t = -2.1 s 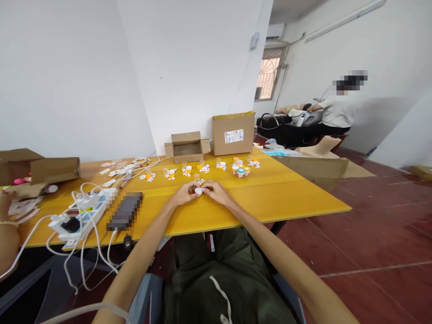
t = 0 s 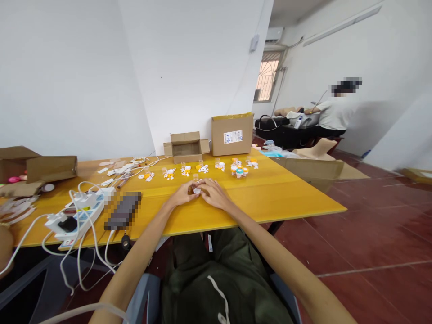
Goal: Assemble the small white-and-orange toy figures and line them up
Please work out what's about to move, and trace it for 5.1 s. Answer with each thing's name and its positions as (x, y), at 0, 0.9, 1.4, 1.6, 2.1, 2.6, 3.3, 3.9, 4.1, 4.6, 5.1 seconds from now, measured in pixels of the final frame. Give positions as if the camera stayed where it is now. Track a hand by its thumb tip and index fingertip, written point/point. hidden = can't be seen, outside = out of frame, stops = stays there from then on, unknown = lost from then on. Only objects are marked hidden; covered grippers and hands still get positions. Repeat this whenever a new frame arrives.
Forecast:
left hand: (201, 195)/(201, 189) (201, 195)/(201, 191) (200, 194)/(201, 191) (200, 194)/(201, 190) (198, 193)/(200, 189) (193, 193)/(195, 187) (189, 184)/(194, 184) (186, 182)/(188, 188) (183, 185)/(188, 187) (182, 188)/(187, 187) (185, 184)/(185, 186)
right hand: (200, 193)/(193, 190) (196, 192)/(194, 191) (196, 193)/(195, 191) (196, 193)/(195, 191) (200, 187)/(196, 187) (205, 189)/(198, 183) (202, 187)/(195, 185) (202, 184)/(194, 183) (201, 183)/(194, 183) stops

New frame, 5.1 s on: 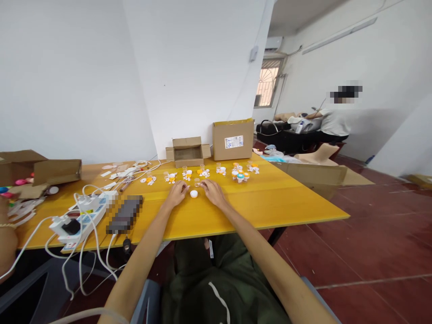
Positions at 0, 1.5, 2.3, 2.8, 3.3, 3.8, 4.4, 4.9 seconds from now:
small flat white toy piece: hidden (202, 184) (202, 184) (201, 184) (195, 184) stops
left hand: (187, 188)/(187, 190) (189, 194)/(196, 193) (187, 191)/(190, 190) (189, 188)/(188, 185) (191, 186)/(188, 184) (192, 186)/(190, 185) stops
right hand: (202, 185)/(197, 186) (202, 185)/(199, 185) (201, 184)/(200, 186) (200, 185)/(198, 186) (195, 184)/(192, 184) (192, 185)/(191, 188) stops

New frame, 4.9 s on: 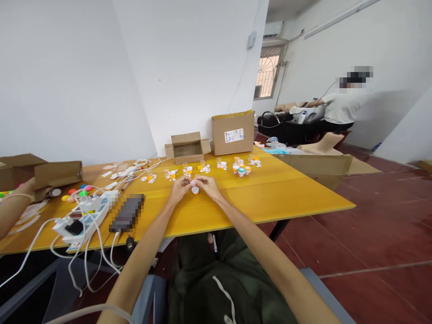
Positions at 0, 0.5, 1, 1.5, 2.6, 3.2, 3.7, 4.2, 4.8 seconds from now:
small flat white toy piece: (194, 182) (194, 182) (194, 181) (194, 182) (193, 182) (194, 184) (202, 180) (202, 182) (199, 182)
right hand: (192, 182)/(192, 183) (192, 183)/(192, 182) (192, 183)/(192, 181) (191, 184)/(191, 181) (192, 184)/(190, 183) (193, 184)/(189, 184) (208, 182)/(201, 178) (204, 185)/(199, 184) (200, 185)/(194, 185)

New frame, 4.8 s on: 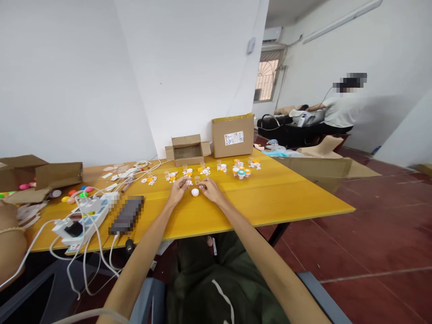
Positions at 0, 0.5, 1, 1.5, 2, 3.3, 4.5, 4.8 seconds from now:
right hand: (200, 188)/(194, 187) (198, 185)/(194, 184) (193, 183)/(189, 183) stops

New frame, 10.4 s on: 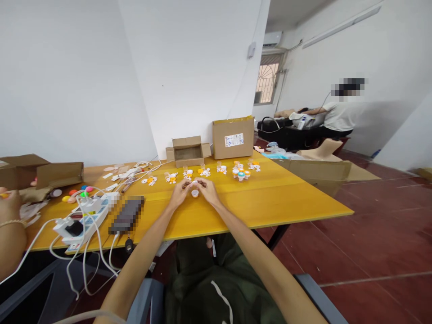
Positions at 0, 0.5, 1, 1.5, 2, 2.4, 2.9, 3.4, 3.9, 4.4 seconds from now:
left hand: (194, 184)/(193, 186) (194, 184)/(193, 186) (196, 187)/(194, 186) (198, 196)/(196, 188) (199, 196)/(197, 190) (200, 195)/(197, 193) stops

